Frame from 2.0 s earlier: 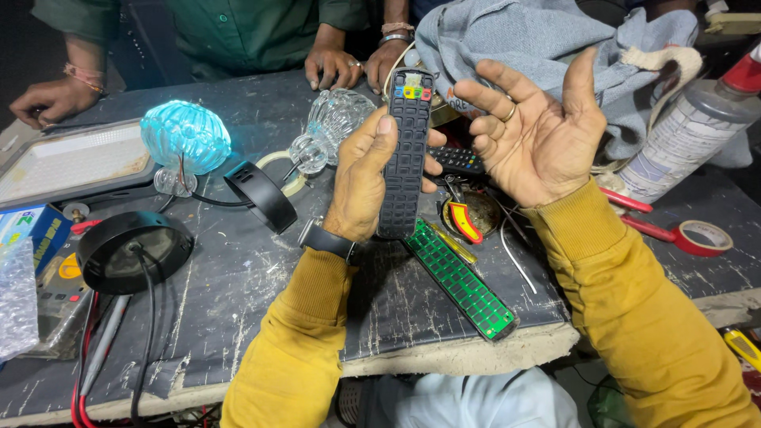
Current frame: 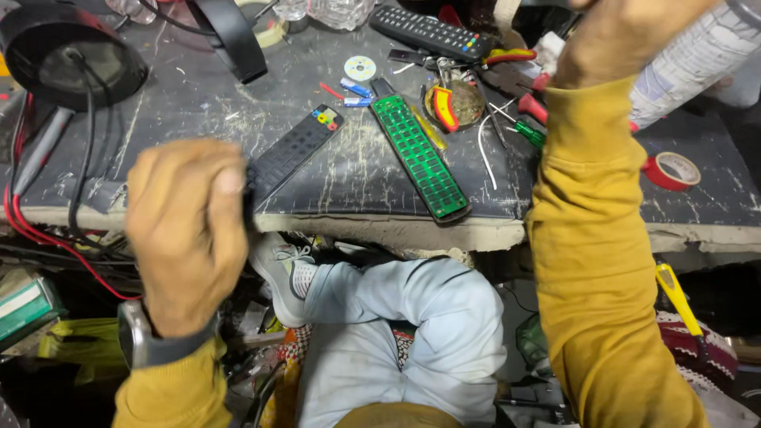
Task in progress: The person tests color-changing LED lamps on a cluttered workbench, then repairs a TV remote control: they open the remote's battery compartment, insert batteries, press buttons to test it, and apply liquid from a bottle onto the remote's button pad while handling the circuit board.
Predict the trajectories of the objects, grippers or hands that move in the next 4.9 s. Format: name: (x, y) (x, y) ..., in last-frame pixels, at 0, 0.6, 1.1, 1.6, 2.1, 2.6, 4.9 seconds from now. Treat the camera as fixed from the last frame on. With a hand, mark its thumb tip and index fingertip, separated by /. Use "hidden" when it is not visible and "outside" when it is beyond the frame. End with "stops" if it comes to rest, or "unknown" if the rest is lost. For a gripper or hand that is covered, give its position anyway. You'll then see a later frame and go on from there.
left hand: (240, 189)/(231, 175) (298, 367)/(303, 354) (364, 363)/(356, 376) (367, 371)/(360, 375) (385, 359)/(384, 349) (368, 361)/(357, 354) unknown

